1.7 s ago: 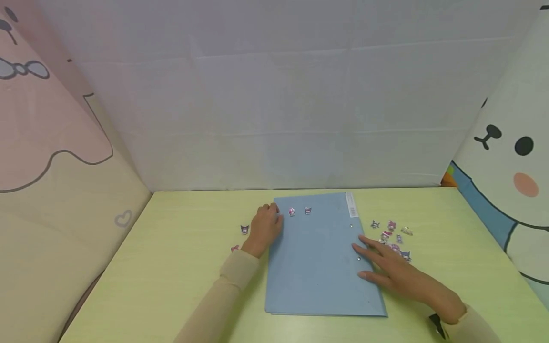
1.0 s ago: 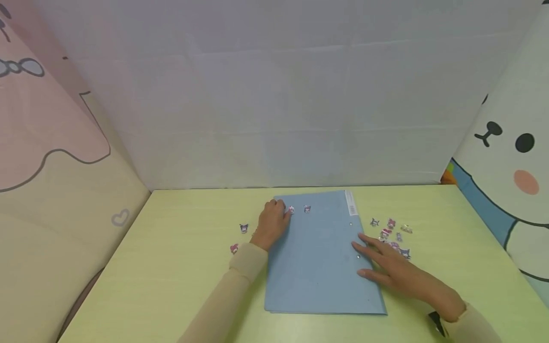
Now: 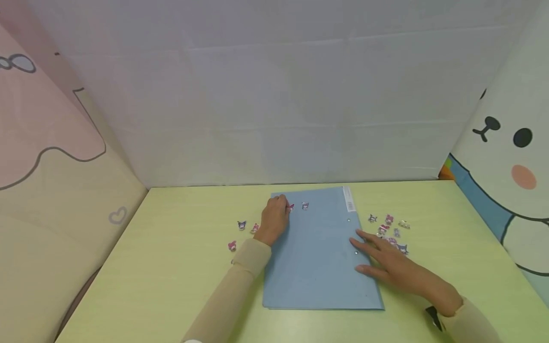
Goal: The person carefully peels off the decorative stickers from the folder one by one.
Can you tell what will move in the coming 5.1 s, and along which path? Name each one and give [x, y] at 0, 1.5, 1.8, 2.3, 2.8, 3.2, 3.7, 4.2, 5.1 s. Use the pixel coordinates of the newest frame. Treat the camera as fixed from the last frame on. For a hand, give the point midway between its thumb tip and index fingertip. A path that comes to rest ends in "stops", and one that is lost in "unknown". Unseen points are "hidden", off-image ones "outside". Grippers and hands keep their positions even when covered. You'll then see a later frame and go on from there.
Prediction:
pink and white cartoon sticker: [290, 207] [274, 209] [269, 208] [262, 209] [259, 211] [257, 214] [256, 216] hidden hidden
left hand: [287, 209] [271, 210] [268, 210] [261, 210] [258, 213] [256, 216] [254, 217] [255, 216] [271, 211]

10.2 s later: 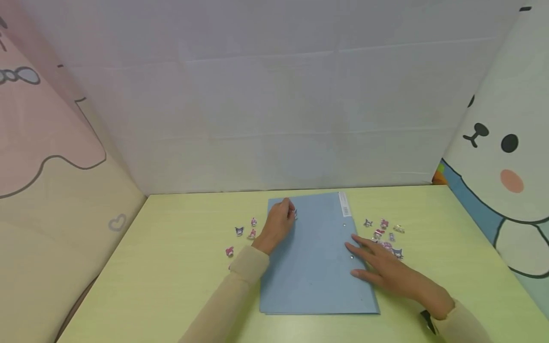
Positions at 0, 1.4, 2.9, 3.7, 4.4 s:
purple and white cartoon sticker: [295, 213] [282, 220] [265, 232] [259, 241] [259, 242]
left hand: [292, 211] [280, 221] [262, 232] [256, 241] [255, 242]

